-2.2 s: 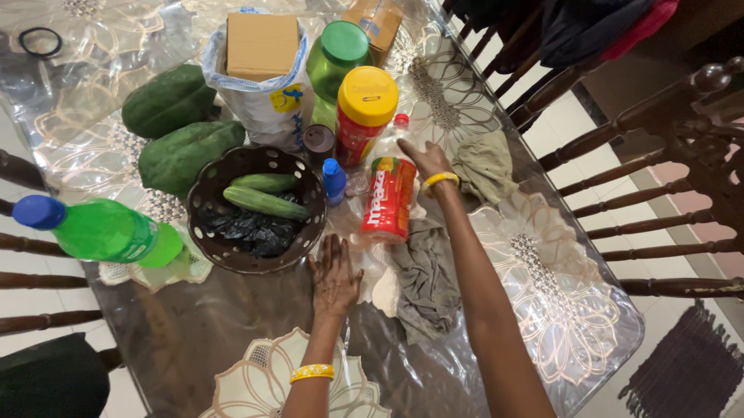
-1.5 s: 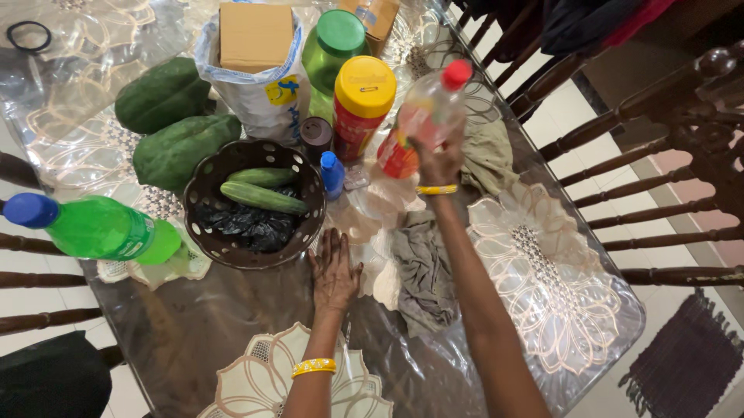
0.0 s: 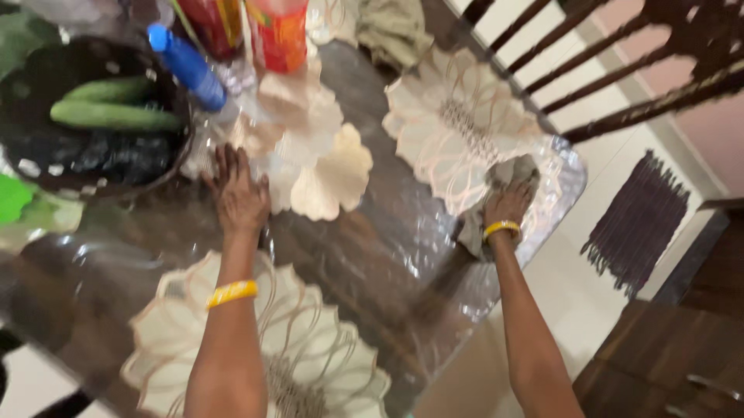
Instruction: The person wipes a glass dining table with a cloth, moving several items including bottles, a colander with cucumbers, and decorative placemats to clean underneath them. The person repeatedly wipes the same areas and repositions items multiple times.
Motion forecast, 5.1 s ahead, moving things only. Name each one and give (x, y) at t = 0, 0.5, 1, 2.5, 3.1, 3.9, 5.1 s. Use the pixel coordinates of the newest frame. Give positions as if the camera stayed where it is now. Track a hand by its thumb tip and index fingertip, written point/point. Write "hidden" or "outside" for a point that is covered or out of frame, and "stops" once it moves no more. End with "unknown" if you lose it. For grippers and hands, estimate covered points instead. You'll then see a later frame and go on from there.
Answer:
grey wiping cloth: (500, 200) (307, 277) (461, 239) (403, 248) (384, 285) (372, 313) (249, 215)
left hand: (264, 175)/(239, 146) (281, 278)/(251, 260) (321, 327)/(275, 293) (329, 336)/(282, 298) (330, 330)/(282, 295) (331, 339)/(281, 303) (204, 382)/(118, 390)
right hand: (496, 192)/(509, 175) (301, 303)/(284, 278) (441, 236)/(447, 225) (385, 250)/(379, 232) (371, 297)/(361, 272) (388, 323)/(367, 302) (222, 219)/(221, 205)

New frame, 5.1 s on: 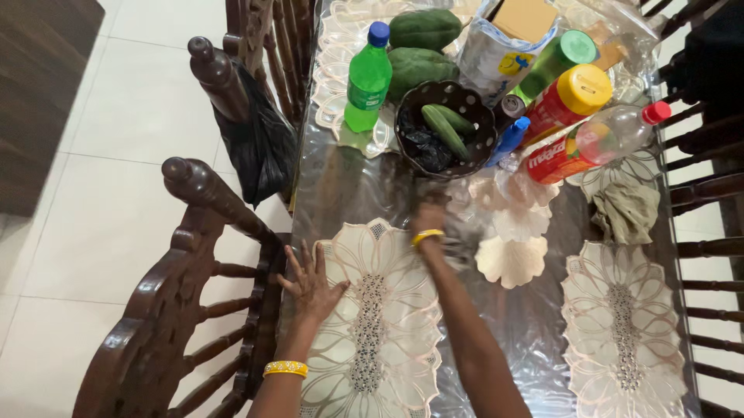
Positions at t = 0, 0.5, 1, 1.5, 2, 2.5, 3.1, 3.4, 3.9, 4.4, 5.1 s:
grey wiping cloth: (439, 223) (403, 304) (417, 321) (417, 321) (417, 321) (417, 321) (417, 321) (417, 321) (417, 321) (417, 321) (403, 271)
dark colander with cucumbers: (446, 129) (446, 129) (446, 129) (435, 181) (553, 235) (562, 230) stops
green Sprite bottle with blue cap: (369, 81) (369, 81) (369, 81) (369, 81) (369, 81) (369, 81) (395, 130) (480, 189) (527, 164) (532, 161) (532, 161)
left hand: (349, 282)/(318, 241) (347, 283)/(317, 239) (386, 279)/(365, 224) (392, 278)/(369, 223) (388, 279)/(366, 223) (393, 283)/(374, 224) (388, 276)/(369, 219) (389, 277)/(369, 219) (389, 278)/(368, 220) (384, 275)/(368, 228) (311, 271)/(283, 244)
right hand: (418, 213)/(422, 206) (388, 322)/(383, 313) (457, 186)/(446, 192) (457, 221)/(454, 223) (536, 273)/(535, 271) (391, 128)/(419, 107) (419, 128)/(435, 118) (496, 173)/(515, 160) (551, 146)/(570, 150) (488, 213)/(510, 198) (413, 269)/(412, 258)

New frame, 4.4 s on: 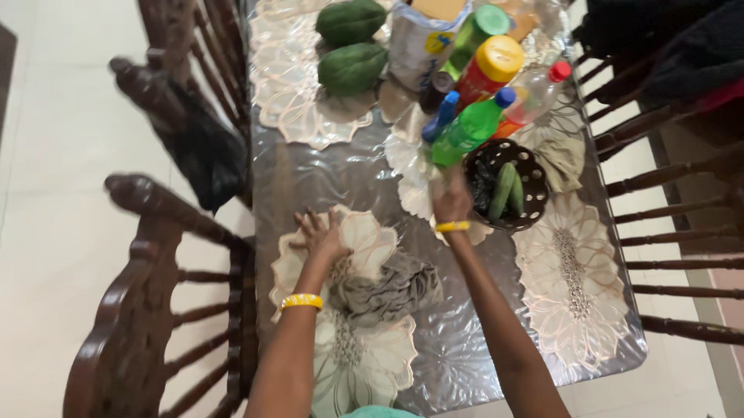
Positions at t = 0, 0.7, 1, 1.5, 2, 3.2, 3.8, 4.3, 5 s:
grey wiping cloth: (386, 290) (365, 245) (378, 213) (371, 147) (267, 177) (332, 152) (271, 115) (267, 202) outside
left hand: (350, 254)/(328, 212) (278, 260)/(245, 239) (286, 238)/(258, 214) (295, 228)/(263, 204) (276, 226)/(238, 208) (290, 202)/(254, 179) (288, 201)/(247, 173) (255, 217)/(224, 202) (295, 385)/(276, 371)
right hand: (434, 180)/(452, 163) (375, 243)/(373, 233) (369, 218)/(385, 196) (363, 131)/(376, 113) (259, 183)/(252, 152) (329, 125)/(334, 109) (262, 107)/(255, 85) (262, 208)/(246, 184) outside/(273, 405)

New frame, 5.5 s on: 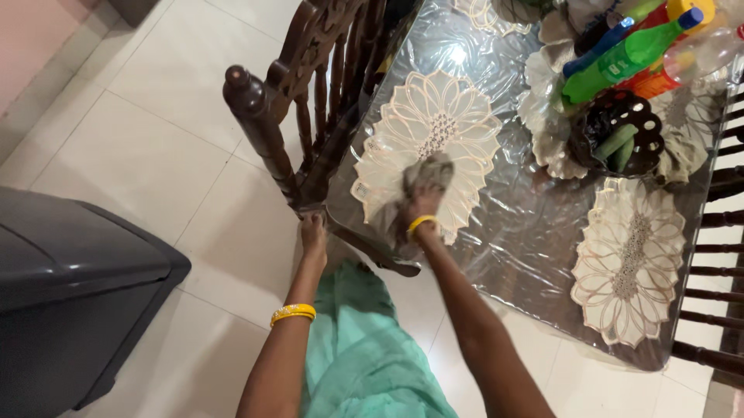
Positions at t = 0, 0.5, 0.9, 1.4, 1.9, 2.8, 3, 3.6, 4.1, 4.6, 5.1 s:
grey wiping cloth: (418, 195) (375, 181) (407, 193) (383, 226) (451, 259) (700, 270) (689, 276) outside (544, 53) (475, 4) (433, 19)
clear plastic table cover: (517, 203) (527, 207) (533, 214) (542, 223) (562, 228) (621, 203) (605, 199) (593, 197) (567, 144) stops
left hand: (317, 216)/(315, 212) (301, 189)/(305, 193) (306, 190)/(300, 187) (332, 178)/(327, 190) (466, 206)/(463, 207) (612, 181)/(606, 159) (597, 200)/(591, 159) (578, 206)/(583, 173) (461, 111)/(455, 86) (447, 48)/(426, 14) (433, 45)/(414, 15)
right hand: (401, 199)/(424, 171) (373, 195)/(385, 164) (391, 211)/(401, 180) (375, 205)/(370, 190) (456, 218)/(459, 200) outside/(727, 238) (717, 227)/(695, 236) outside (564, 2)/(558, 17) (452, 26)/(466, 8) (431, 37)/(428, 24)

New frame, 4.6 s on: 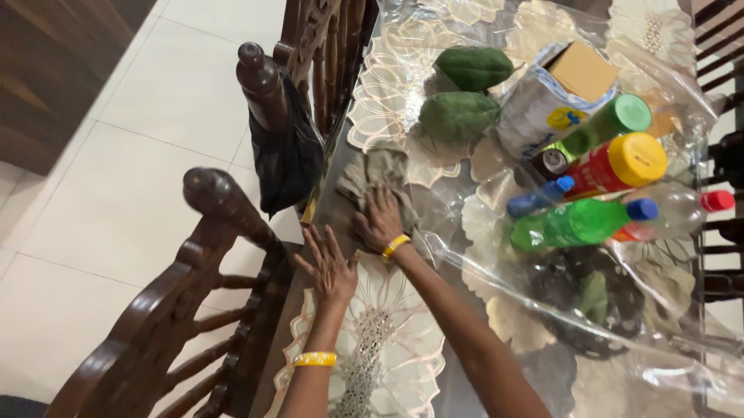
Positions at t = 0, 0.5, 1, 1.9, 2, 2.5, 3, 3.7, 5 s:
grey wiping cloth: (378, 188) (333, 228) (477, 151) (471, 186) (469, 197) (472, 177) (458, 239) (483, 303) (507, 327)
clear plastic table cover: (529, 319) (529, 319) (529, 319) (529, 319) (529, 319) (529, 319) (529, 319) (523, 341) (534, 357)
left hand: (357, 253)/(323, 227) (338, 260)/(309, 237) (446, 263)/(441, 229) (451, 243)/(448, 208) (450, 244)/(447, 209) (442, 238)/(435, 204) (427, 228)/(424, 205) (431, 241)/(427, 209) (451, 327)/(434, 306)
right hand: (360, 216)/(369, 192) (335, 248)/(328, 236) (462, 178)/(461, 155) (464, 203)/(471, 179) (469, 218)/(477, 195) (460, 192)/(470, 168) (455, 247)/(455, 244) (475, 325)/(486, 323) (517, 338)/(513, 333)

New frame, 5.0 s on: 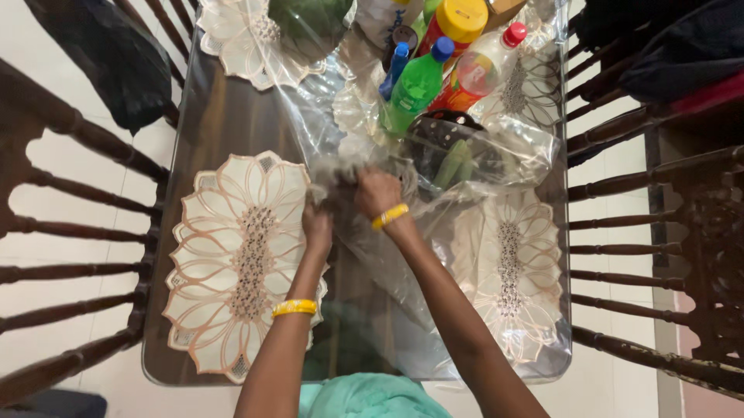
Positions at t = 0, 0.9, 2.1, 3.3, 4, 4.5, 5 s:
grey wiping cloth: (355, 180) (425, 180) (396, 232) (381, 210) (435, 286) (401, 232) (435, 279)
clear plastic table cover: (407, 215) (397, 242) (409, 245) stops
left hand: (325, 201)/(312, 188) (334, 227)/(328, 218) (362, 233)/(348, 195) (361, 231)/(350, 199) (362, 233)/(347, 200) (353, 254)/(335, 224) (355, 255)/(338, 224)
right hand: (363, 187)/(362, 185) (447, 210)/(451, 206) (372, 236)/(383, 205) (364, 193)/(365, 167) (413, 284)/(408, 269) (361, 237)/(359, 206) (413, 268)/(412, 261)

